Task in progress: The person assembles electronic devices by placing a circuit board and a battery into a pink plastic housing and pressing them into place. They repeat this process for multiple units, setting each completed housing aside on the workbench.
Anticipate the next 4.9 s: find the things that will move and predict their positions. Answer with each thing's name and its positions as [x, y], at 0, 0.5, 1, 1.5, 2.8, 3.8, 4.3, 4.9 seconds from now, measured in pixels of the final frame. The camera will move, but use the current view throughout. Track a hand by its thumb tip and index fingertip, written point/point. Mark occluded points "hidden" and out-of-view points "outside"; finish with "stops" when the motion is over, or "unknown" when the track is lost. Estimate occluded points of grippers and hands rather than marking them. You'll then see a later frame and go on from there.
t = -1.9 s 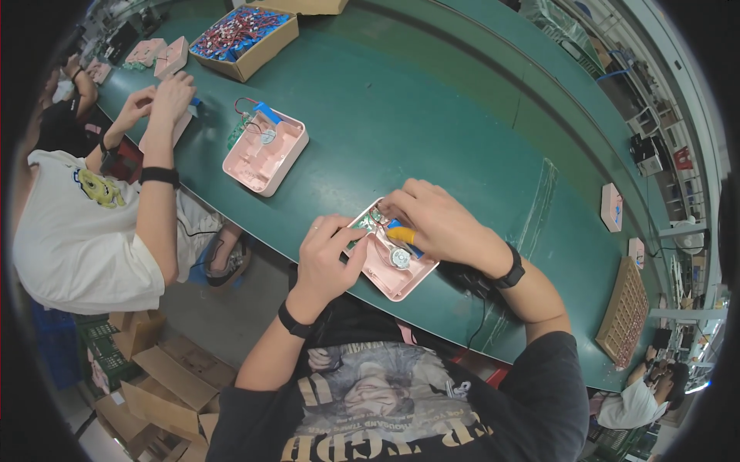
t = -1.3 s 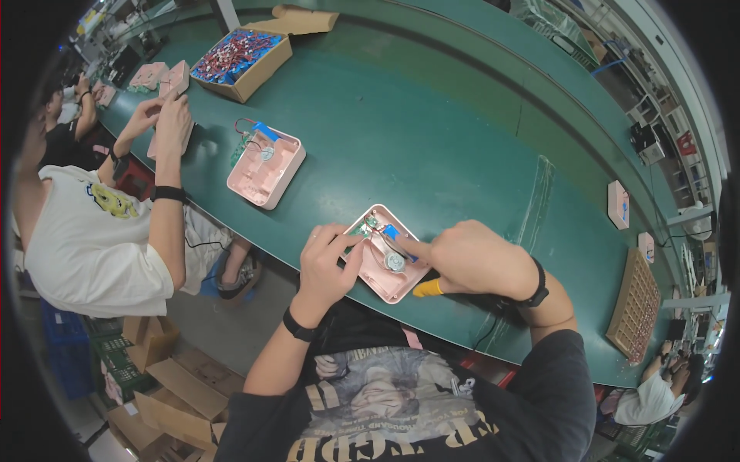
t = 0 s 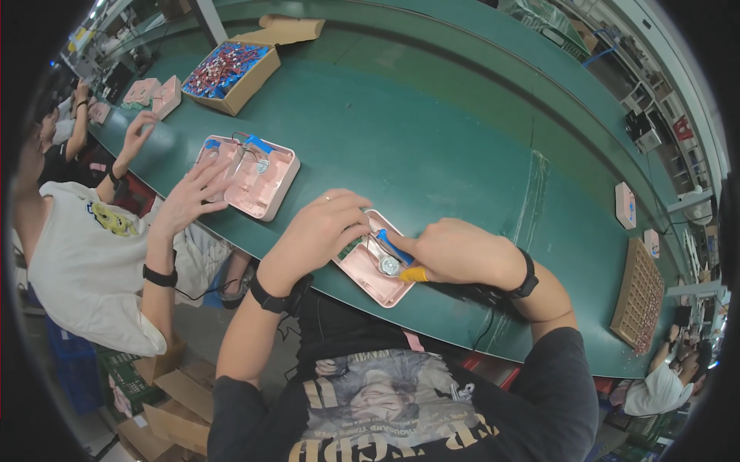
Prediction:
pink plastic housing: [377, 260] [344, 245] [340, 241] [362, 178] [456, 91] stops
pink plastic housing: [262, 180] [262, 180] [268, 167] [269, 164] [330, 195] [331, 202] [327, 202] [314, 197]
blue battery: [394, 247] [360, 231] [359, 228] [379, 178] [465, 100] stops
blue battery: [259, 144] [259, 144] [265, 138] [264, 136] [358, 183] [395, 197] hidden hidden
green circuit board: hidden hidden hidden hidden [348, 164] [362, 183] [361, 180] [330, 159]
left hand: [362, 229]/[364, 220] [348, 214]/[344, 207] [289, 200]/[284, 190] [283, 207]/[283, 202] [316, 228]/[310, 219] [311, 217]/[305, 214] [309, 216]/[303, 210] [299, 184]/[296, 171]
right hand: [411, 272]/[393, 237] [387, 260]/[367, 229] [397, 269]/[389, 252] [403, 218]/[404, 214] [376, 185]/[366, 159] [401, 197]/[392, 191] [367, 201]/[361, 188] [351, 174]/[344, 164]

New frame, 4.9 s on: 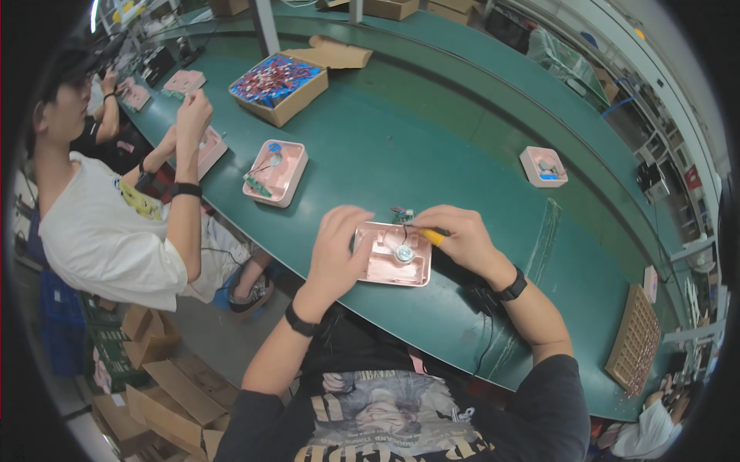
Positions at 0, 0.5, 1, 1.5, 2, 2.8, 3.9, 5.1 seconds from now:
pink plastic housing: [391, 254] [390, 256] [391, 249] [388, 256] [386, 275] [362, 269] [342, 277] [336, 247]
blue battery: hidden [399, 217] [399, 217] [399, 217] [399, 217] [399, 217] [356, 236] [352, 206]
green circuit board: [401, 215] [392, 217] [417, 219] [413, 216] [388, 244] [366, 256] [355, 262] [336, 237]
left hand: [369, 236]/[367, 223] [384, 223]/[383, 212] [371, 264]/[360, 227] [373, 270]/[368, 233] [376, 274]/[376, 242] [359, 272]/[361, 257] [338, 274]/[348, 266] [329, 253]/[332, 243]
right hand: [420, 233]/[415, 222] [413, 233]/[409, 221] [431, 233]/[429, 224] [433, 230]/[430, 219] [413, 249]/[408, 237] [389, 263]/[383, 250] [384, 246]/[364, 234] [357, 227]/[354, 205]

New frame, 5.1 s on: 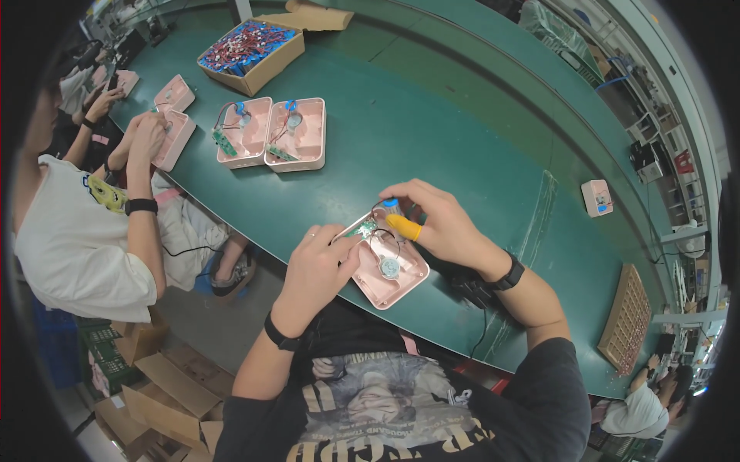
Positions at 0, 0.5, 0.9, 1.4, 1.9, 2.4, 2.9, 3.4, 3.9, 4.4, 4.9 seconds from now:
pink plastic housing: [382, 261] [379, 258] [378, 256] [374, 253] [371, 250] [382, 236] [452, 128] [512, 111] [551, 151] stops
pink plastic housing: [296, 134] [296, 134] [296, 134] [296, 134] [296, 134] [296, 134] [300, 123] [326, 155] [371, 209] [366, 215] [363, 218]
blue battery: [391, 207] [380, 213] [378, 214] [377, 223] [377, 230] [422, 220] [504, 133] [526, 115] [544, 126] stops
green circuit board: [360, 232] [358, 229] [359, 232] [361, 226] [359, 226] [358, 214] [435, 109] hidden hidden hidden hidden
blue battery: [290, 105] [290, 105] [290, 105] [290, 105] [290, 105] [302, 113] [312, 120] [320, 125] [388, 197] [400, 175] hidden
green circuit board: [280, 154] [280, 154] [280, 154] [280, 154] [280, 154] [290, 161] [297, 166] [303, 170] [339, 204] [350, 188] [353, 201]
left hand: [353, 251]/[354, 239] [351, 248]/[353, 237] [352, 247]/[354, 236] [353, 246]/[355, 235] [350, 244]/[353, 232] [335, 231]/[340, 220] [287, 174]/[276, 149] [318, 204]/[313, 185] [338, 230]/[335, 215] [342, 200]/[335, 189] [347, 199]/[349, 200]
right hand: [387, 224]/[383, 198] [383, 235]/[375, 209] [383, 239]/[376, 213] [401, 251]/[384, 225] [413, 266]/[405, 254] [396, 280]/[400, 276] [444, 163]/[447, 166] [517, 132]/[521, 127] [396, 212]/[384, 186] [403, 181]/[395, 168] [384, 210]/[369, 194]

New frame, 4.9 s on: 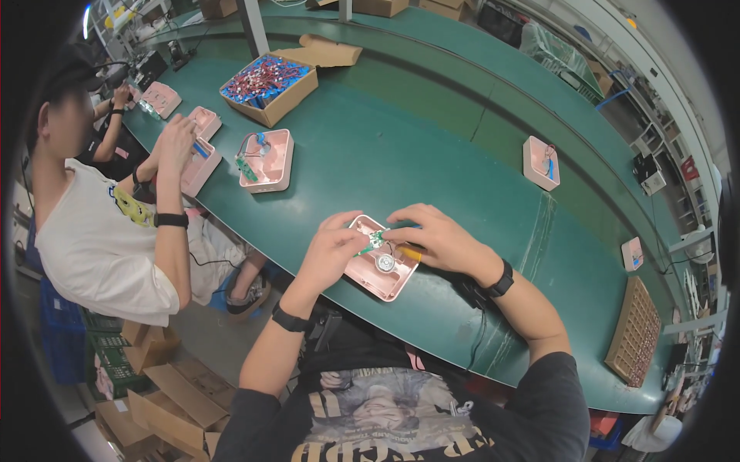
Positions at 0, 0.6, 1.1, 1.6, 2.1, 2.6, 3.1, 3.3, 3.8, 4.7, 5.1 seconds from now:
pink plastic housing: [379, 259] [381, 258] [376, 259] [380, 258] [381, 260] [388, 272] [386, 283] [385, 281] [377, 285] [374, 285] [380, 281]
green circuit board: [371, 243] [374, 240] [373, 234] [373, 235] [378, 238] [381, 231] [381, 242] [382, 237] [372, 234] stops
left hand: [363, 240]/[365, 241] [361, 238]/[363, 238] [359, 233]/[363, 233] [360, 231]/[365, 232] [365, 236]/[369, 227] [359, 273]/[360, 240] [358, 287]/[351, 268] [354, 292]/[346, 286] [354, 298]/[347, 292] [354, 293]/[347, 288] [353, 294]/[347, 285]
right hand: [399, 250]/[385, 235] [406, 231]/[396, 219] [404, 256]/[400, 248] [402, 248]/[390, 235] [399, 251]/[393, 239] [406, 243]/[404, 235] [404, 246]/[400, 234] [406, 244]/[402, 234] [380, 285]/[367, 269] [372, 289]/[363, 276] [412, 248]/[401, 236]

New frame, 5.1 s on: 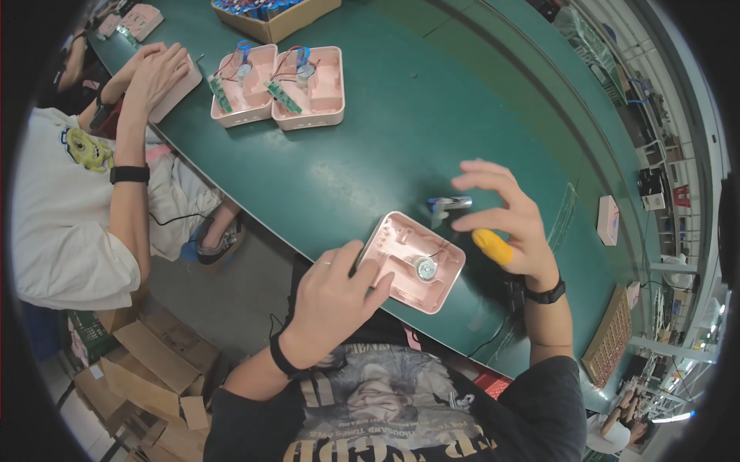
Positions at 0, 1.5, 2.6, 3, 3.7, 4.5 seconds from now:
pink plastic housing: [410, 262] [426, 268] [421, 254] [422, 243] [422, 241] [422, 235]
blue battery: [451, 203] hidden [431, 200] [426, 189] [412, 213] hidden
green circuit board: [437, 215] [376, 221] [379, 222] [376, 213] stops
left hand: [376, 275]/[371, 265] [370, 233]/[373, 205] [368, 235]/[370, 227] [369, 227]/[367, 221] stops
right hand: [468, 241]/[456, 223] [408, 222]/[405, 213] [434, 207]/[423, 187] [428, 204]/[420, 182] [413, 229]/[411, 209] [421, 229]/[410, 213]

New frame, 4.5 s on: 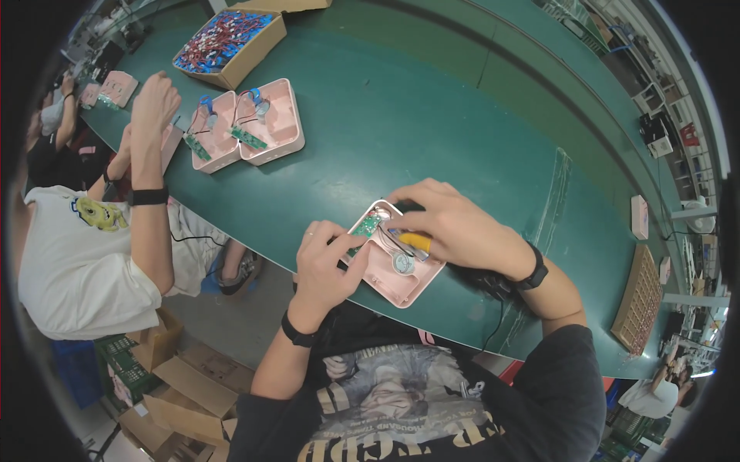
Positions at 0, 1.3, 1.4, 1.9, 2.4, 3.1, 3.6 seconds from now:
pink plastic housing: [394, 254] [392, 254] [391, 254] [387, 263] [418, 198] [531, 85] [561, 109]
pink plastic housing: [269, 121] [269, 121] [269, 121] [269, 121] [269, 121] [361, 179] [376, 216]
blue battery: hidden [411, 241] [410, 241] [405, 240] [428, 185] [541, 93] [572, 117]
green circuit board: [363, 230] [363, 232] [363, 230] [363, 230] [391, 161] hidden hidden
blue battery: [256, 96] [256, 96] [256, 96] [256, 96] [256, 96] [370, 157] [403, 198]
green circuit board: [249, 139] [249, 139] [249, 139] [249, 139] [249, 139] [325, 175] [350, 194]
left hand: [363, 248]/[359, 242] [363, 247]/[360, 241] [363, 246]/[360, 240] [362, 243]/[358, 237] [301, 183]/[283, 160] [337, 231]/[327, 216] [343, 248]/[340, 233]
right hand: [410, 241]/[396, 227] [398, 237]/[392, 221] [399, 235]/[391, 218] [430, 259]/[429, 242] [430, 229]/[436, 226] [492, 109]/[496, 95] [404, 209]/[382, 184]

